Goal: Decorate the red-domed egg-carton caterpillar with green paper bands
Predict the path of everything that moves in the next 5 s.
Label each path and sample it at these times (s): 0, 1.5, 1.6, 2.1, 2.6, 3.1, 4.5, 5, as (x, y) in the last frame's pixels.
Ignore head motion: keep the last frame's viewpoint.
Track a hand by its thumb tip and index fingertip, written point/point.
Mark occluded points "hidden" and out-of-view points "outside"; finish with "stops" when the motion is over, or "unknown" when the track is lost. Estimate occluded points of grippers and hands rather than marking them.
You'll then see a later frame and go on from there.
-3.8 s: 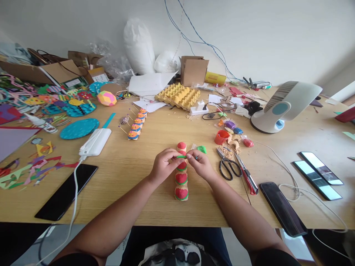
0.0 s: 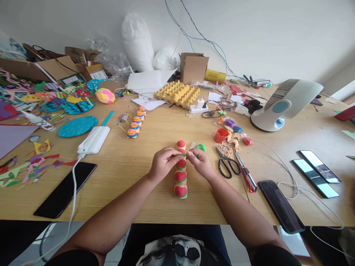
thin green strip: (184, 155) (182, 146) (181, 146) (181, 146) (178, 149) (178, 149) (181, 147) (181, 147)
small blue craft tool: (195, 155) (193, 148) (191, 148) (192, 148) (196, 149) (195, 151) (191, 148) (191, 148)
left hand: (183, 156)/(182, 155) (177, 145)/(176, 143) (176, 145)/(175, 143) (175, 145)/(175, 143) (182, 151)/(182, 146) (180, 148)/(180, 150) (177, 145)/(177, 143) (176, 146)/(175, 144)
right hand: (187, 152)/(188, 160) (188, 146)/(186, 147) stops

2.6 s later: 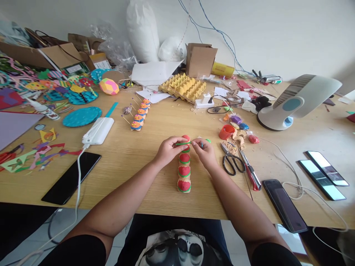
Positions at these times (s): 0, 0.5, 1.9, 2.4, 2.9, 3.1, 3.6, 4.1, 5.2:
small blue craft tool: (201, 145) (200, 146) (195, 143) (195, 143) (195, 143) (195, 144) (196, 143) (196, 139) (199, 140)
left hand: (187, 146)/(186, 141) (185, 143)/(185, 145) (181, 140)/(181, 137) (180, 141)/(179, 138) (179, 141)/(180, 138) (180, 141)/(180, 137) (181, 140)/(179, 137) (182, 140)/(179, 137) (184, 141)/(187, 140)

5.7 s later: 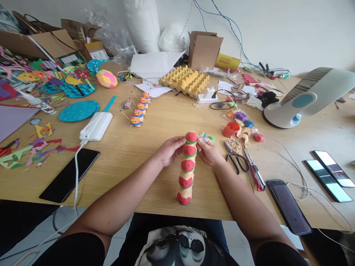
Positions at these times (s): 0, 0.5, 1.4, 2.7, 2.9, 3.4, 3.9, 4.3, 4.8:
right hand: (198, 138)/(200, 147) (200, 140)/(200, 146) (194, 145)/(194, 144) (197, 143)/(197, 145) (198, 145)/(197, 146) (193, 147)/(195, 146) (194, 147)/(195, 146) (195, 148)/(195, 148) (201, 140)/(199, 141)

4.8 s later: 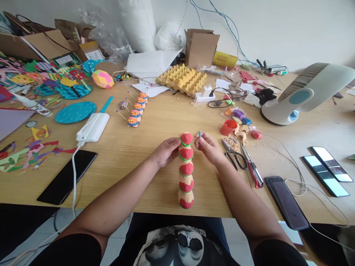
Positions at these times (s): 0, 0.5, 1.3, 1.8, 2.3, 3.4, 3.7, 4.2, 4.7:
small blue craft tool: (199, 134) (191, 143) stops
right hand: (199, 138)/(197, 139) (194, 144)/(196, 145) (193, 145)/(195, 148) (192, 145)/(195, 148) (193, 145)/(194, 148) (193, 146)/(194, 149) (195, 144)/(196, 146) (193, 143)/(195, 146) (192, 143)/(196, 146)

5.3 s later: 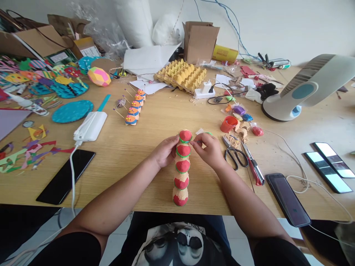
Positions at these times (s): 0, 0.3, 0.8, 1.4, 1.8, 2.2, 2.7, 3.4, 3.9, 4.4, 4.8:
small blue craft tool: (192, 142) (192, 142) (191, 142) (197, 134) (197, 135) (197, 136) (202, 137) (197, 140) stops
right hand: (191, 142)/(195, 145) (191, 142)/(195, 145) (190, 143)/(194, 145) (191, 140)/(196, 135) (188, 143)/(195, 135) (188, 143)/(195, 136) (193, 138)/(192, 142) (190, 141)/(189, 142) (190, 141)/(187, 142) (188, 142)/(187, 143) (187, 143)/(186, 144)

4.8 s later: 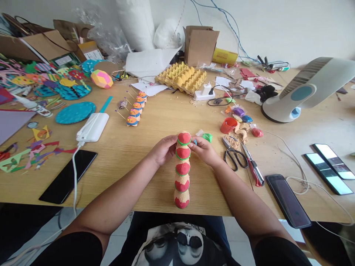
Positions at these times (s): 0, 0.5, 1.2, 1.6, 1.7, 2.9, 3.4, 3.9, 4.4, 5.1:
small blue craft tool: (195, 142) (195, 142) (195, 142) (199, 138) (200, 137) (204, 136) (202, 136) (204, 136) (203, 138) (202, 141)
right hand: (188, 144)/(186, 145) (188, 144)/(186, 145) (188, 144)/(186, 144) (193, 141)/(192, 144) (194, 140)/(195, 145) (196, 137)/(201, 146) (195, 141)/(191, 141) (196, 141)/(194, 144) (193, 143)/(191, 146) (189, 147)/(193, 149)

